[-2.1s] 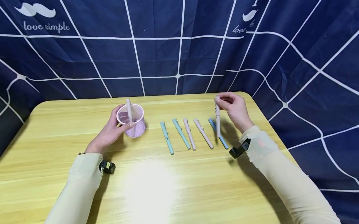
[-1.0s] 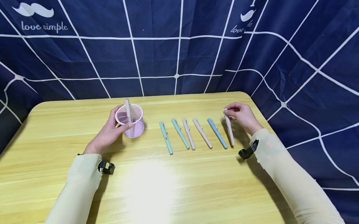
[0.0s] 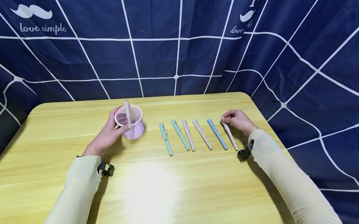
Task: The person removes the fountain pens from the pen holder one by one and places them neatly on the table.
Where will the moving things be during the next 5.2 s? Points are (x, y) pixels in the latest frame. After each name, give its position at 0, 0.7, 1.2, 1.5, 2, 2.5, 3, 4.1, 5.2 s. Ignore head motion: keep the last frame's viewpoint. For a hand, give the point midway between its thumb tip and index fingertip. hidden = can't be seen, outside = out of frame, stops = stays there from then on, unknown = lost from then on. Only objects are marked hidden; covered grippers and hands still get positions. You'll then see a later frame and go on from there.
right hand: (228, 119) (227, 118) (226, 119) (226, 120) (226, 120) (227, 119) (229, 114) (181, 98) (133, 99)

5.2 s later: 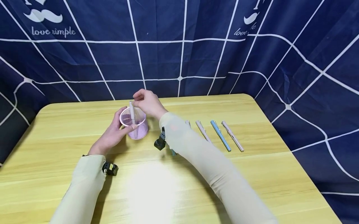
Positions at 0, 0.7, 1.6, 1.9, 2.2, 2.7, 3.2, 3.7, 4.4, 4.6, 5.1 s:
pale pink fountain pen: (133, 118) (133, 119) (131, 120) (133, 118) (138, 115) (139, 109) (144, 101) (158, 101) (182, 107) (188, 107) (204, 105)
right hand: (138, 100) (134, 101) (130, 105) (133, 103) (138, 99) (142, 91) (150, 81) (164, 80) (187, 86) (193, 84) (210, 83)

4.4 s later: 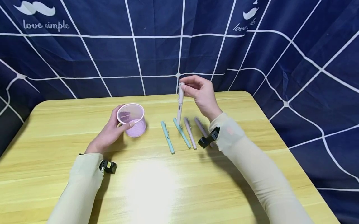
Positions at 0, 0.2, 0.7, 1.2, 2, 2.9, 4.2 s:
pale pink fountain pen: (180, 105) (186, 104) (203, 103) (212, 104) (228, 109) (246, 122) (241, 132)
right hand: (185, 82) (192, 81) (209, 80) (220, 82) (234, 88) (248, 104) (239, 117)

